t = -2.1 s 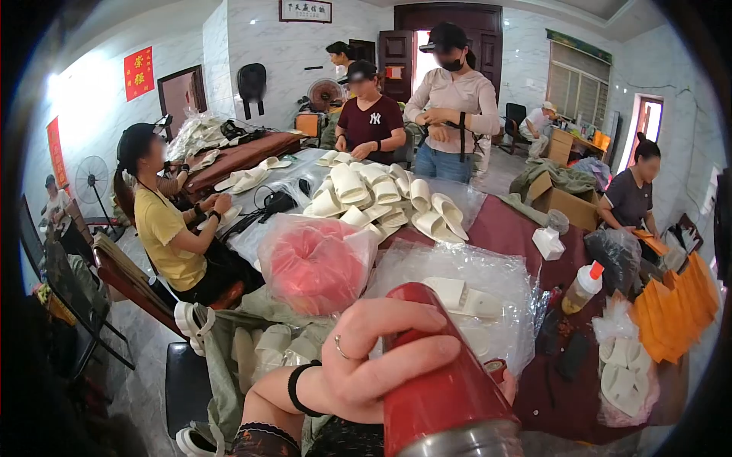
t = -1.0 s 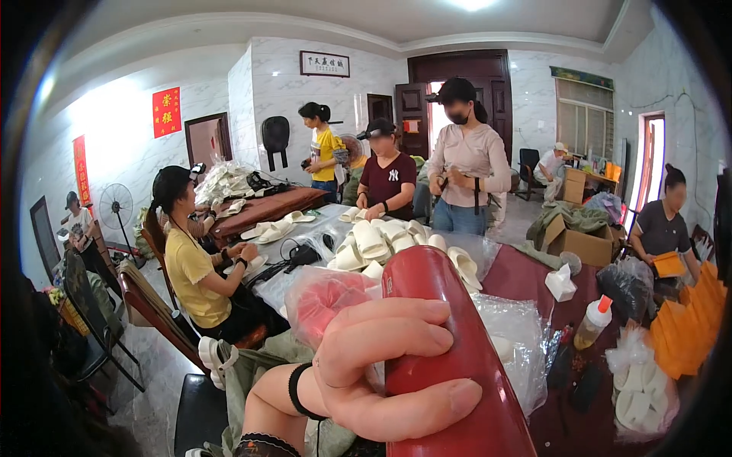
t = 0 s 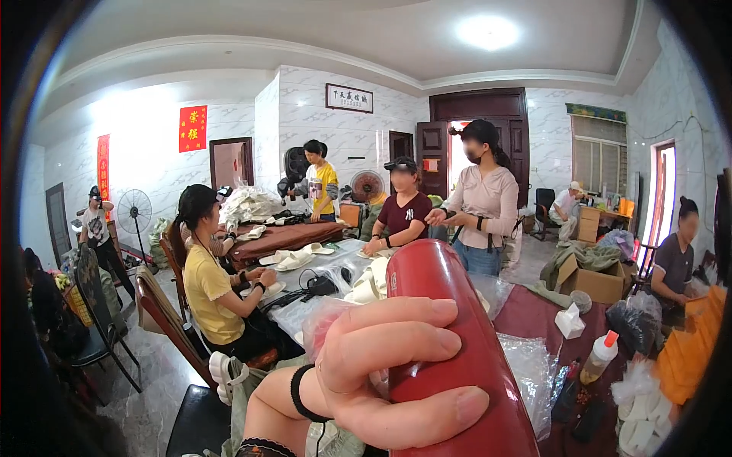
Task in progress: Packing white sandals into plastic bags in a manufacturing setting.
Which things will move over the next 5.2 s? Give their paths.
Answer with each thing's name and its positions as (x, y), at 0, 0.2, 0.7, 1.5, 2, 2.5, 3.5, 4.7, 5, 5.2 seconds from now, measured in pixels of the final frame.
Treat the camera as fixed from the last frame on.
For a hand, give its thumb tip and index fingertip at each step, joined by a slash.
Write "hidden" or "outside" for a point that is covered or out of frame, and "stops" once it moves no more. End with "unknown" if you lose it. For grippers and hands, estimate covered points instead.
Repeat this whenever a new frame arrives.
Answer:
red steel thermos bottle: (451, 365) (448, 366) (443, 413) (442, 397) (448, 387) (451, 381) (450, 365) (456, 403) (452, 417) (447, 416)

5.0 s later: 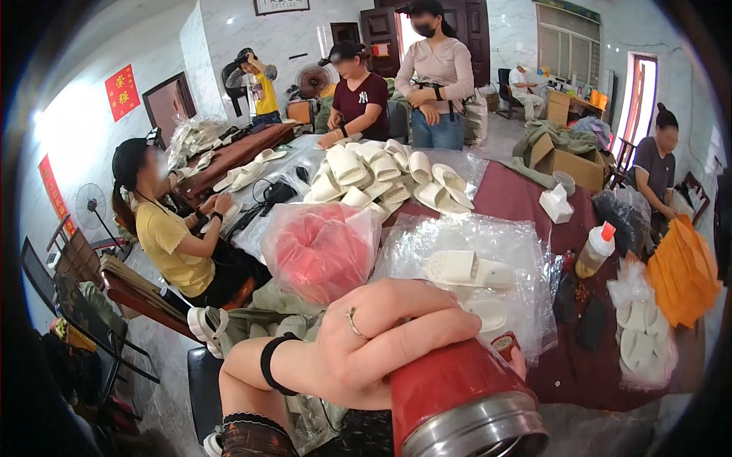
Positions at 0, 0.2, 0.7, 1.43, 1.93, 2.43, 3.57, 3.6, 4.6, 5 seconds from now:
red steel thermos bottle: (452, 377) (445, 376) (429, 369) (441, 381) (453, 378) (494, 419) (426, 372) (422, 363) (446, 379) (448, 389)
left hand: (450, 367)/(468, 316) (442, 369)/(459, 319) (438, 358)/(457, 344) (430, 372)/(482, 400) (463, 382)/(536, 427) unknown
right hand: (515, 350)/(505, 339) (515, 351)/(505, 341) (514, 350)/(506, 338) (511, 347)/(499, 339) (509, 343)/(490, 338) (505, 344)/(495, 341) (512, 350)/(504, 338) stops

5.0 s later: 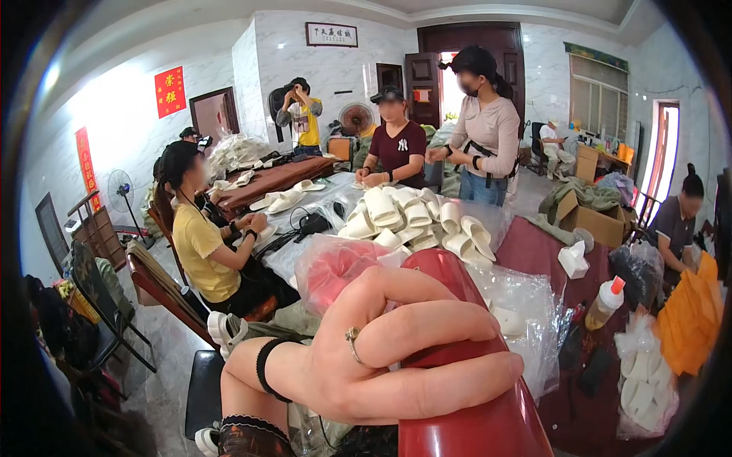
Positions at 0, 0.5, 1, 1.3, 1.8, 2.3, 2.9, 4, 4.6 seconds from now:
red steel thermos bottle: (463, 368) (475, 344) (505, 328) (539, 335) (509, 326) (481, 386) (475, 389) (493, 340) (572, 342)
left hand: (460, 369)/(498, 364) (484, 361)/(512, 397) (513, 355)/(589, 421) (527, 352)/(638, 409) (513, 351)/(575, 421) (479, 382)/(506, 336) (475, 382)/(495, 348) (501, 355)/(543, 381) (556, 361)/(669, 406)
right hand: (514, 391)/(508, 382) (508, 393)/(503, 385) (501, 393)/(494, 392) (507, 386)/(498, 382) (501, 397)/(498, 389) (512, 393)/(506, 383) (515, 393)/(511, 382) (510, 392)/(500, 389) (506, 385)/(498, 382)

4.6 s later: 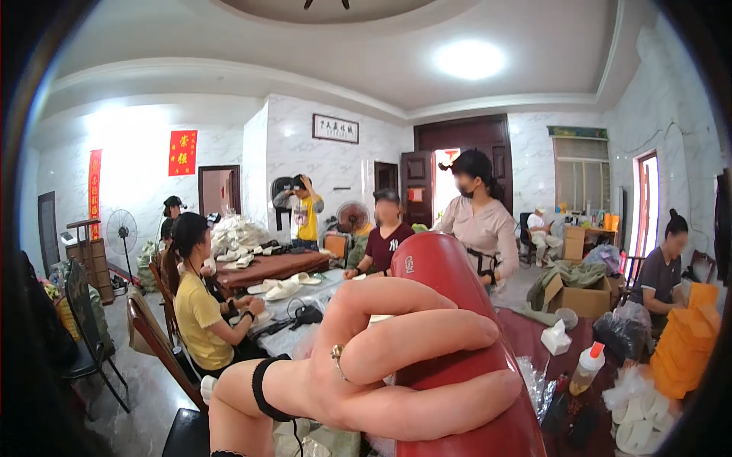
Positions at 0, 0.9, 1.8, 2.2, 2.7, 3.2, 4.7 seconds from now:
red steel thermos bottle: (461, 352) (497, 336) (437, 320) (432, 393) (430, 416) (438, 393) (472, 294)
left hand: (469, 372)/(516, 372) (512, 368)/(574, 402) (462, 355)/(546, 426) (430, 401)/(452, 350) (428, 414)/(444, 379) (439, 399)/(458, 390) unknown
right hand: (493, 453)/(485, 452) (490, 449)/(481, 447) (490, 447)/(482, 445) (494, 454)/(487, 448) outside outside/(493, 451) (494, 431)/(486, 427)

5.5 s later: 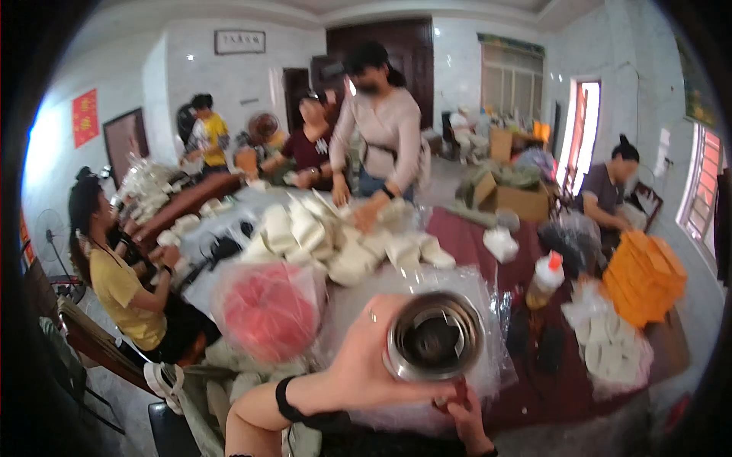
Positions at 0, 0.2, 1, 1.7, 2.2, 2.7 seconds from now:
red steel thermos bottle: (430, 337) (409, 314) (384, 374) (357, 376) (362, 380) (366, 378)
red thermos lid: (450, 395) (452, 394) (415, 374) (419, 377) (426, 376) (431, 372)
left hand: (440, 391)/(423, 310) (426, 347)/(408, 303) (385, 393)/(394, 347) (371, 394)/(380, 358) (381, 395)/(392, 356) (388, 395)/(396, 354)
right hand: (448, 407)/(451, 383) (445, 413)/(460, 380) (430, 391)/(399, 355) (416, 393)/(424, 366) (420, 399)/(407, 351) (426, 401)/(433, 346)

